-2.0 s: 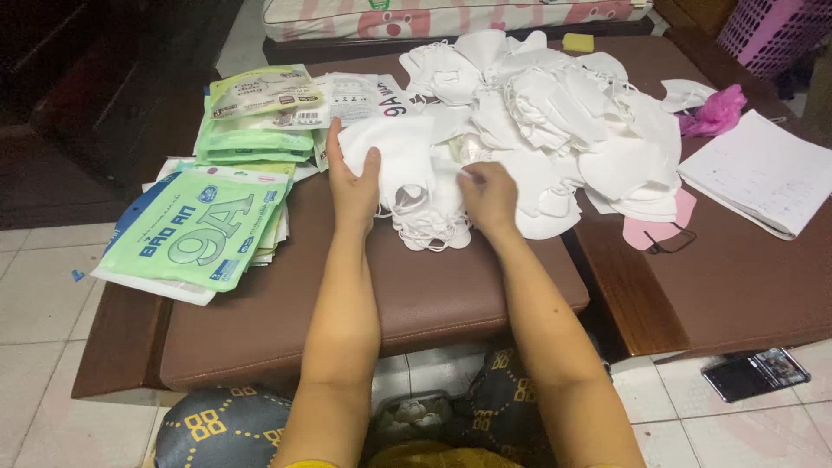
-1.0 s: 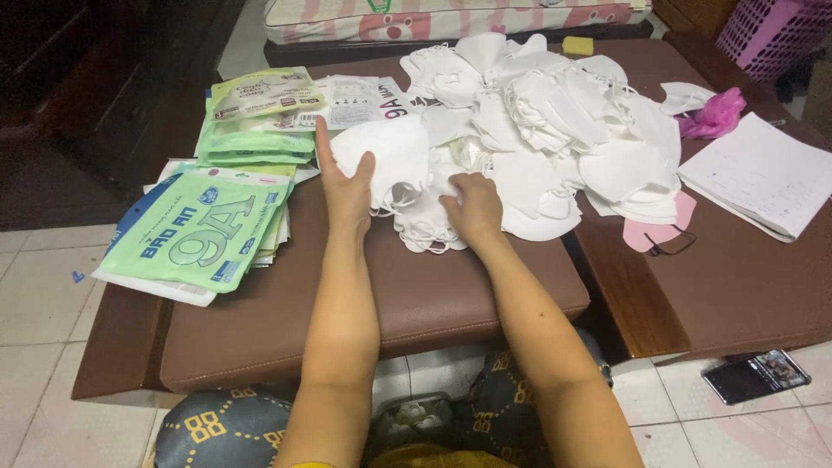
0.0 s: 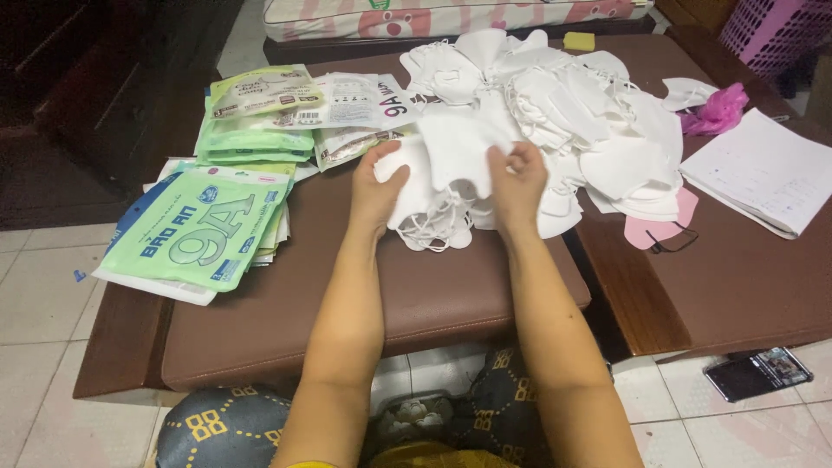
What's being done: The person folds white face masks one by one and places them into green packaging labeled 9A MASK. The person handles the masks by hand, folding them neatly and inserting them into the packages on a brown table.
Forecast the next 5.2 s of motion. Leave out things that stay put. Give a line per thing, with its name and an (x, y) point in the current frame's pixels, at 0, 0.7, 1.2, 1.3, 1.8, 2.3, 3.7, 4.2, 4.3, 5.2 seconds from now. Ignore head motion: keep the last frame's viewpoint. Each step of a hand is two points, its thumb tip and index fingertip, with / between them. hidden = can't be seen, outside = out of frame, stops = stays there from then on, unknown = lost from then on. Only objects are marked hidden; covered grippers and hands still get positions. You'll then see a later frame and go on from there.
stack of white face masks: (408, 178) (408, 167) (398, 163) (403, 168) (422, 178) (404, 167) (369, 149) (420, 178) (412, 169) (399, 161)
white face mask: (462, 149) (412, 159) hidden hidden hidden hidden hidden hidden hidden hidden
white face mask: hidden hidden (475, 146) (496, 132) (426, 171) hidden hidden hidden hidden hidden
white face mask: hidden hidden hidden hidden hidden hidden (453, 148) (423, 171) (412, 161) hidden
left hand: (405, 166)/(392, 142) (395, 157)/(350, 124) (380, 161)/(360, 122) (383, 164)/(373, 129) (410, 166)/(388, 138) (378, 163)/(378, 153) (350, 149)/(314, 122) (401, 156)/(398, 158) (376, 154)/(367, 156) (382, 142)/(385, 147)
right hand: (494, 150)/(505, 148) (467, 164)/(478, 155) (512, 152)/(516, 147) (540, 143)/(544, 139) (469, 157)/(471, 155) (453, 193)/(460, 185) (491, 157)/(495, 150) (455, 164)/(466, 147) (461, 165)/(473, 144) (508, 140)/(511, 137)

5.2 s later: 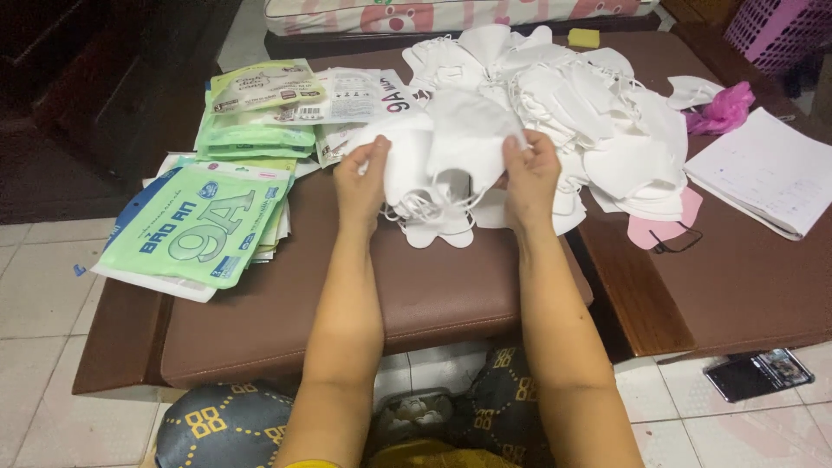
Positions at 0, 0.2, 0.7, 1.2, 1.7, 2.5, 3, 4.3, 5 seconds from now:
stack of white face masks: (403, 159) (431, 165) (361, 137) (375, 141) (408, 163) (442, 171) (442, 168) (431, 172) (420, 166)
white face mask: (471, 133) (444, 155) hidden hidden hidden hidden hidden hidden hidden
white face mask: hidden hidden (435, 199) (442, 193) (484, 146) (447, 166) (447, 166) hidden hidden
left hand: (386, 139)/(389, 144) (396, 137)/(407, 147) (341, 143)/(288, 117) (349, 156)/(352, 135) (392, 145)/(391, 146) (432, 155)/(422, 157) (430, 167)/(391, 145) (427, 156)/(415, 149) (402, 158)/(367, 121)
right hand: (513, 138)/(516, 135) (490, 149)/(491, 147) (455, 179)/(469, 161) (468, 167)/(475, 164) (523, 136)/(523, 132) (494, 157)/(492, 157) (507, 200)/(520, 169) (492, 152)/(492, 144) (551, 204)/(552, 196)

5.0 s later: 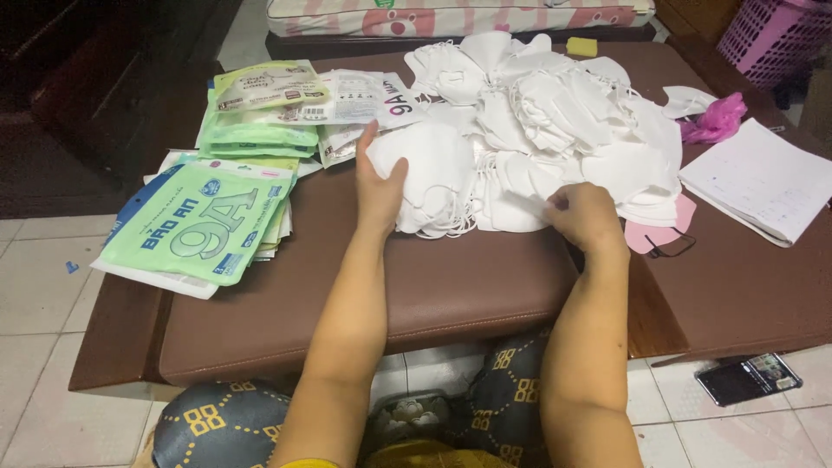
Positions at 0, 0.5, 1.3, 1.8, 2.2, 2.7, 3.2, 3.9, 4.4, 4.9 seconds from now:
stack of white face masks: (422, 169) (426, 170) (428, 180) (435, 182) (446, 205) (453, 187) (403, 151) (399, 152) (436, 195) (443, 188)
white face mask: (536, 192) (509, 206) (474, 196) (495, 236) (452, 214) (455, 194) hidden hidden hidden hidden
white face mask: hidden hidden hidden hidden hidden hidden (505, 209) (522, 200) (488, 212) (453, 175)
left hand: (404, 161)/(370, 123) (412, 163)/(390, 134) (431, 168)/(426, 169) (430, 166)/(424, 166) (455, 200)/(446, 181) (443, 182)/(409, 123) (388, 155)/(385, 136) (387, 154)/(386, 137) (444, 171)/(448, 177) (437, 173)/(432, 174)
right hand: (550, 209)/(551, 201) (568, 163)/(568, 158) (526, 158)/(526, 152) (500, 193)/(511, 185) (465, 180)/(492, 151) (479, 174)/(492, 155) (487, 216)/(500, 173) (528, 218)/(538, 202) (501, 206)/(509, 196) (501, 220)/(511, 186)

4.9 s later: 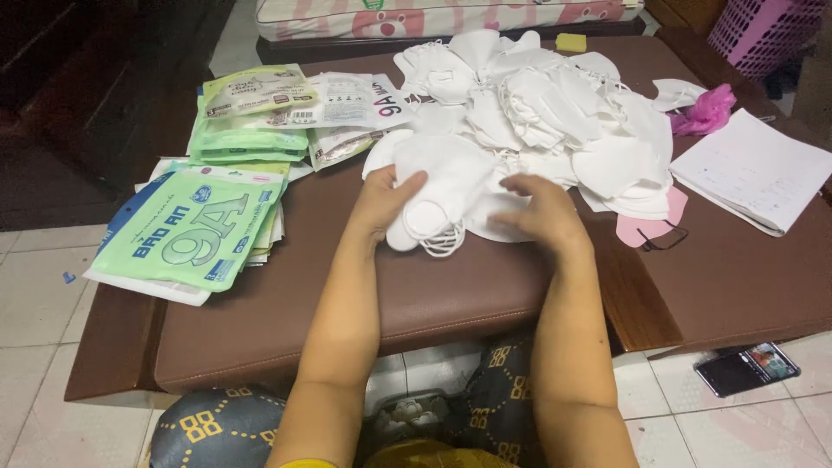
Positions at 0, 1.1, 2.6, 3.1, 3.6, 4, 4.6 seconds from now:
stack of white face masks: (435, 189) (429, 195) (386, 147) (404, 159) (438, 202) (391, 153) (375, 149)
white face mask: (497, 214) (487, 179) (386, 132) hidden hidden hidden hidden
white face mask: hidden hidden (490, 200) (520, 173) (450, 193) hidden hidden
left hand: (429, 174)/(424, 175) (432, 179)/(430, 181) (361, 141)/(368, 136) (389, 152)/(387, 151) (444, 193)/(442, 188) (376, 147)/(374, 144) (363, 143)/(351, 134)
right hand: (494, 219)/(504, 184) (496, 183)/(503, 179) (490, 228)/(489, 212) (532, 163)/(548, 152) (451, 195)/(468, 177) (452, 188)/(463, 167) (497, 164)/(493, 155)

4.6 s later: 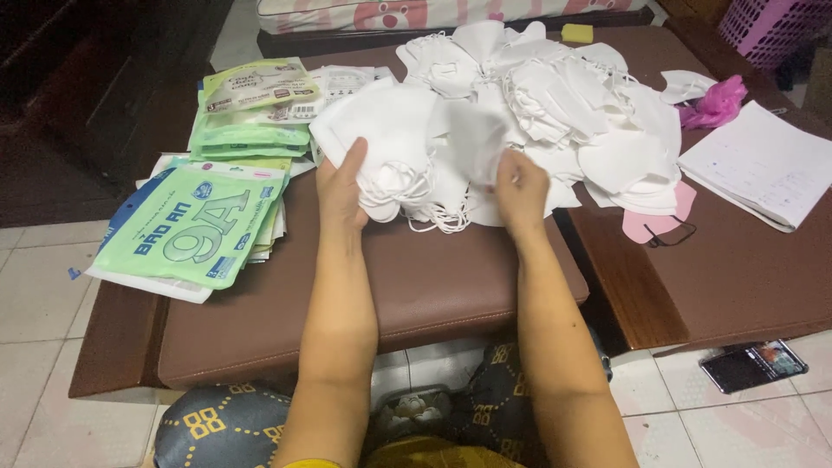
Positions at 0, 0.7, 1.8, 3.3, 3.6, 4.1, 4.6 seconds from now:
stack of white face masks: (380, 143) (427, 157) (413, 151) (417, 163) (424, 168) stops
white face mask: (476, 140) (432, 148) hidden hidden hidden hidden hidden
bunch of white face masks: (623, 161) (623, 161) (612, 138) (508, 167) (508, 167) (508, 167) hidden
white face mask: hidden hidden hidden hidden hidden (503, 164) (514, 124)
left hand: (367, 137)/(355, 128) (406, 143)/(383, 121) (390, 151)/(364, 115) (389, 132)/(400, 139) (405, 163)/(398, 146) (393, 164)/(385, 132) (405, 146)/(407, 157)
right hand: (503, 158)/(499, 149) (442, 192)/(432, 168) (647, 161)/(640, 159) (437, 192)/(429, 177) (484, 209)/(477, 169) (514, 200)/(504, 170) (544, 143)/(539, 127)

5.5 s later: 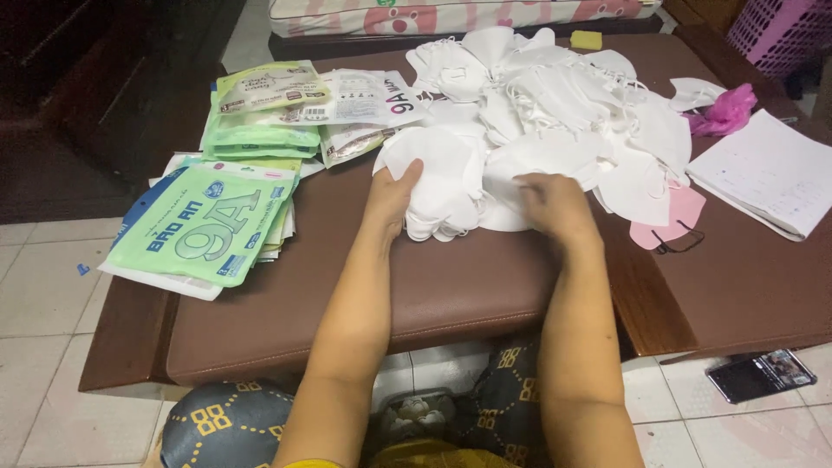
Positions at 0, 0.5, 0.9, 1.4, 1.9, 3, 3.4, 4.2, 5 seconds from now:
stack of white face masks: (435, 179) (437, 179) (444, 178) (439, 169) (436, 165) (443, 168) (438, 161) (431, 160) (443, 175)
white face mask: (517, 175) (472, 168) (451, 162) (443, 153) hidden hidden hidden hidden hidden
white face mask: hidden hidden hidden (520, 174) (540, 131) (450, 157) (440, 152) (434, 153) hidden
white face mask: hidden hidden hidden hidden hidden (520, 174) (518, 174) (562, 129) (450, 167)
left hand: (424, 153)/(415, 155) (426, 147)/(417, 159) (438, 161)/(424, 161) (429, 151)/(416, 153) (431, 151)/(417, 151) (430, 156)/(406, 131) (421, 144)/(411, 139) (418, 145)/(406, 147) (433, 163)/(397, 134)
right hand: (526, 190)/(515, 182) (491, 165)/(497, 148) (474, 177)/(491, 148) (515, 198)/(525, 169) (584, 150)/(590, 138) (506, 200)/(513, 182) (512, 205)/(514, 195) (581, 151)/(574, 137) (508, 165)/(506, 154)

